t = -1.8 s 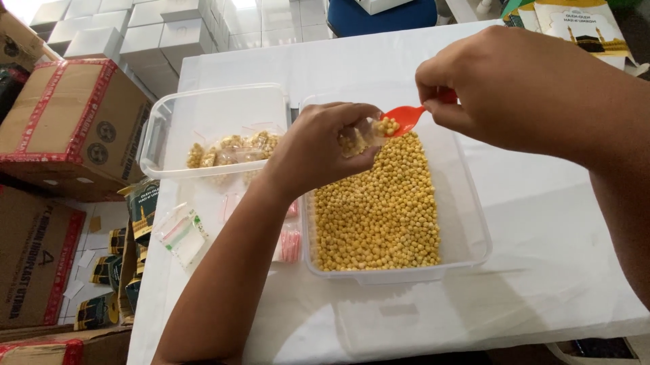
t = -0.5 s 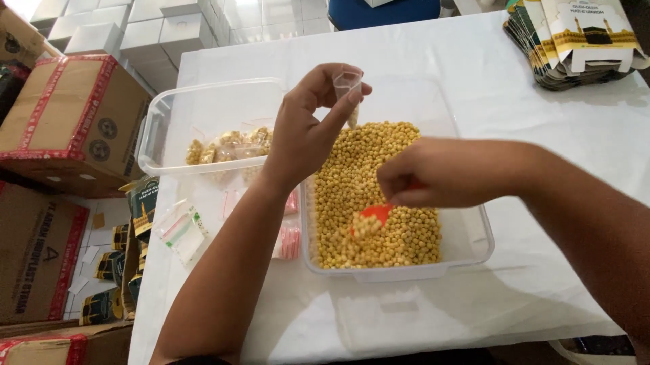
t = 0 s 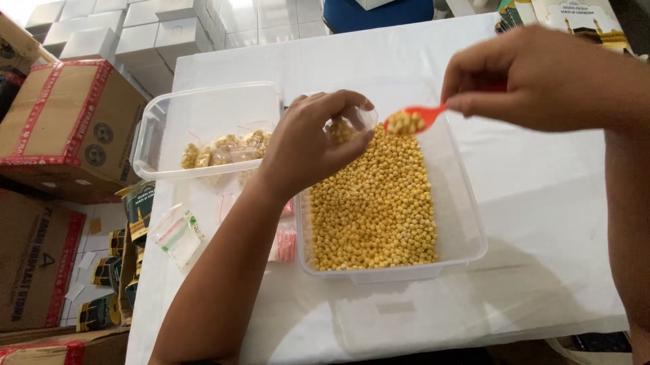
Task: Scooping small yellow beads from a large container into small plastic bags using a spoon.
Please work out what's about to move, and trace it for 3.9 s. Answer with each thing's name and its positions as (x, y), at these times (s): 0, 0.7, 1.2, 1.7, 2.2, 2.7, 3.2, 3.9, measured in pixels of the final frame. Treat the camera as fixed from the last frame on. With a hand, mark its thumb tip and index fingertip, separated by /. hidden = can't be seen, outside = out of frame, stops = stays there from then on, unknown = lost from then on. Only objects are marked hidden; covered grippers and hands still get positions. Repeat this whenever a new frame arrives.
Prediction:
red plastic spoon: (429, 115) (417, 102) (411, 99) (387, 211) (376, 204) stops
small clear zip bag: (348, 124) (351, 130) (354, 130) (354, 140) (358, 124) (359, 124) (364, 123) (237, 100)
left hand: (370, 133)/(370, 113) (371, 137)/(369, 114) (372, 136)/(368, 115) (371, 132)/(361, 117) (367, 113)/(352, 99) (353, 98)/(352, 102) (357, 104)/(351, 110) (246, 105)/(225, 55)
right hand: (453, 108)/(455, 115) (441, 91)/(446, 103) (434, 91)/(446, 98) (391, 202)/(404, 207) (366, 105)/(370, 106) (373, 101)/(378, 103) (378, 102)/(382, 102) (368, 106)/(370, 95)

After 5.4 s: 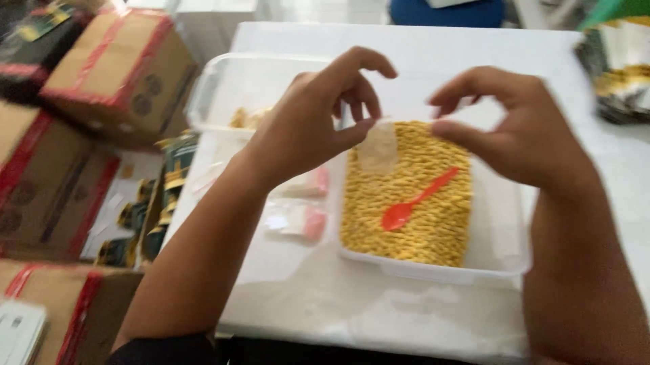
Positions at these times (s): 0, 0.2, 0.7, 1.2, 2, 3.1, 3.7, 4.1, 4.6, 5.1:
red plastic spoon: (412, 204) (412, 204) (412, 204) (412, 204) (412, 204) (412, 204) (412, 204) (412, 204) (415, 205) (409, 186)
small clear zip bag: (378, 146) (428, 132) (417, 141) (432, 100) (430, 117) (434, 111) (433, 116) (442, 119) (435, 101) (431, 101)
left hand: (363, 125)/(389, 81) (433, 93)/(460, 58) (438, 120)/(456, 74) (450, 111)/(439, 108) (423, 114)/(416, 126) (448, 128)/(444, 89) (447, 132)/(449, 101) (451, 137)/(448, 101) (449, 124)/(437, 83) (446, 128)/(434, 84)
right hand: (429, 127)/(434, 105) (442, 113)/(448, 118) (444, 124)/(441, 127) (423, 113)/(440, 118) (436, 123)/(441, 134) (447, 115)/(457, 117) (445, 115)/(463, 114) (459, 105)/(470, 91) (442, 190)/(442, 202) (437, 175)/(427, 195)

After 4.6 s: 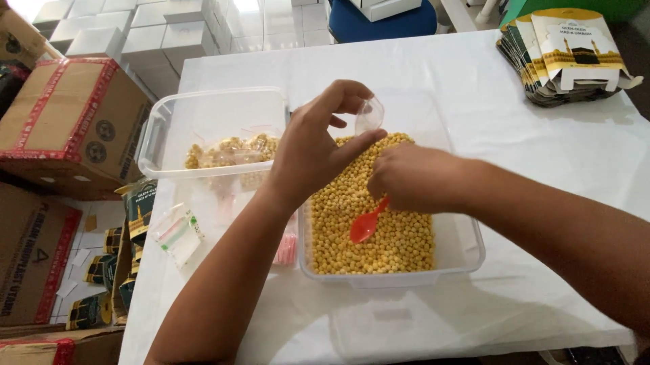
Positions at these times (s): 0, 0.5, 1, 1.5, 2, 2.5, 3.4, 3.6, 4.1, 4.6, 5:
red plastic spoon: (376, 214) (366, 196) (372, 202) (418, 150) (428, 113) (427, 112) (383, 196) (397, 189) (440, 125) (425, 115) (420, 121)
small clear zip bag: (369, 118) (365, 118) (366, 119) (366, 131) (367, 140) (367, 143) (357, 114) (360, 118) (365, 135) (363, 140) (363, 142)
left hand: (385, 136)/(367, 101) (383, 140)/(364, 103) (383, 139)/(366, 104) (386, 147)/(370, 116) (391, 156)/(379, 123) (391, 160)/(380, 128) (376, 126)/(359, 101) (381, 133)/(362, 104) (386, 152)/(375, 117) (388, 152)/(375, 124) (389, 156)/(377, 124)
right hand: (398, 195)/(400, 207) (391, 181)/(386, 202) (391, 191)/(395, 201) (438, 144)/(437, 149) (451, 102)/(455, 117) (465, 105)/(489, 123) (399, 187)/(410, 199) (411, 181)/(427, 190) (460, 120)/(470, 127) (445, 107)/(460, 120) (442, 109)/(454, 126)

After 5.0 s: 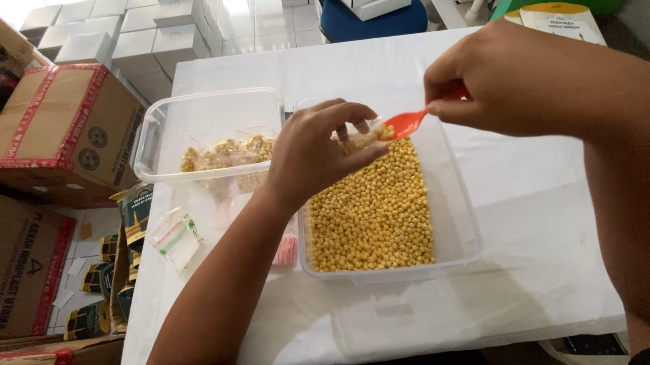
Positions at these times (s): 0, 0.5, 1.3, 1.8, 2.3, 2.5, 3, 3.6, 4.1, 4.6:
red plastic spoon: (417, 117) (426, 115) (401, 173) (417, 110) (420, 111) (421, 109) (413, 105) (409, 153) (369, 195) (369, 195)
small clear zip bag: (362, 139) (357, 112) (356, 115) (355, 133) (355, 133) (356, 132) (356, 133) (354, 121) (356, 119) (360, 120)
left hand: (387, 152)/(375, 121) (371, 119)/(359, 104) (372, 126)/(359, 109) (383, 145)/(371, 114) (382, 145)/(368, 114) (382, 145)/(368, 113) (382, 143)/(370, 116) (371, 120)/(349, 113) (368, 122)/(347, 106) (354, 103)/(352, 108)
right hand: (438, 105)/(451, 121) (448, 111)/(456, 117) (413, 173)/(416, 184) (441, 103)/(454, 119) (441, 102)/(457, 120) (441, 103)/(456, 117) (432, 99)/(447, 114) (425, 152)/(429, 159) (352, 143)/(356, 144) (366, 101)/(374, 104)

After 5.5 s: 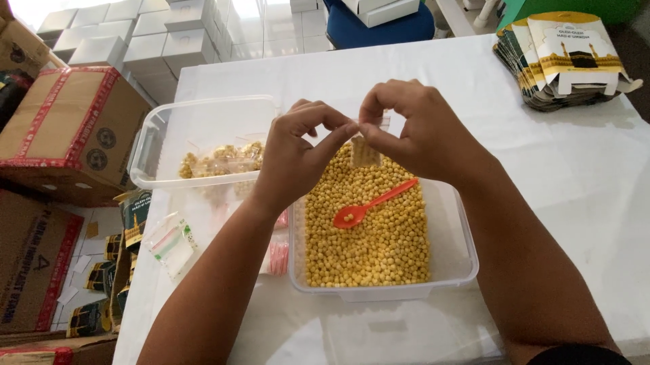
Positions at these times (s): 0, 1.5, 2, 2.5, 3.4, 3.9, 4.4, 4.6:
small clear zip bag: hidden hidden hidden (297, 160) (352, 142) (358, 134) (357, 144) (364, 139)
left hand: (358, 128)/(354, 135) (203, 199)/(209, 208) (221, 229)/(213, 232) (276, 158)/(301, 147) (355, 141)/(367, 83) (373, 147)/(348, 149) (355, 141)/(345, 154) (356, 142)/(345, 152)
right hand: (361, 129)/(368, 131) (371, 112)/(375, 126) (376, 117)/(382, 125) (364, 148)/(364, 118) (367, 151)/(365, 155) (353, 148)/(370, 154) (367, 142)/(367, 157) (377, 140)/(387, 154)

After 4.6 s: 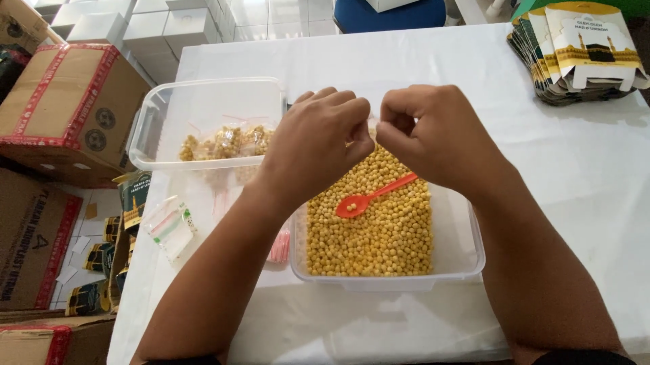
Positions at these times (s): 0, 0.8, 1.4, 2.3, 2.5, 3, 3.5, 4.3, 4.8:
red plastic spoon: (370, 198) (370, 198) (370, 198) (363, 212) (363, 205) (370, 216) (388, 206) (432, 124) (423, 130)
small clear zip bag: (373, 126) (376, 123) (368, 121) (365, 110) (366, 110) (363, 121) (366, 117) (365, 143) (366, 141)
left hand: (364, 129)/(352, 139) (394, 135)/(389, 107) (392, 140)/(379, 106) (380, 123)/(367, 95) (379, 125)/(366, 94) (383, 134)/(374, 105) (384, 132)/(377, 104) (390, 163)/(381, 130) (389, 165)/(387, 125)
right hand: (386, 127)/(395, 142) (388, 132)/(399, 134) (409, 127)/(408, 148) (368, 202)/(368, 210) (373, 192)/(378, 198) (376, 201)/(384, 215) (406, 192)/(410, 206) (463, 109)/(468, 127) (448, 116)/(459, 132)

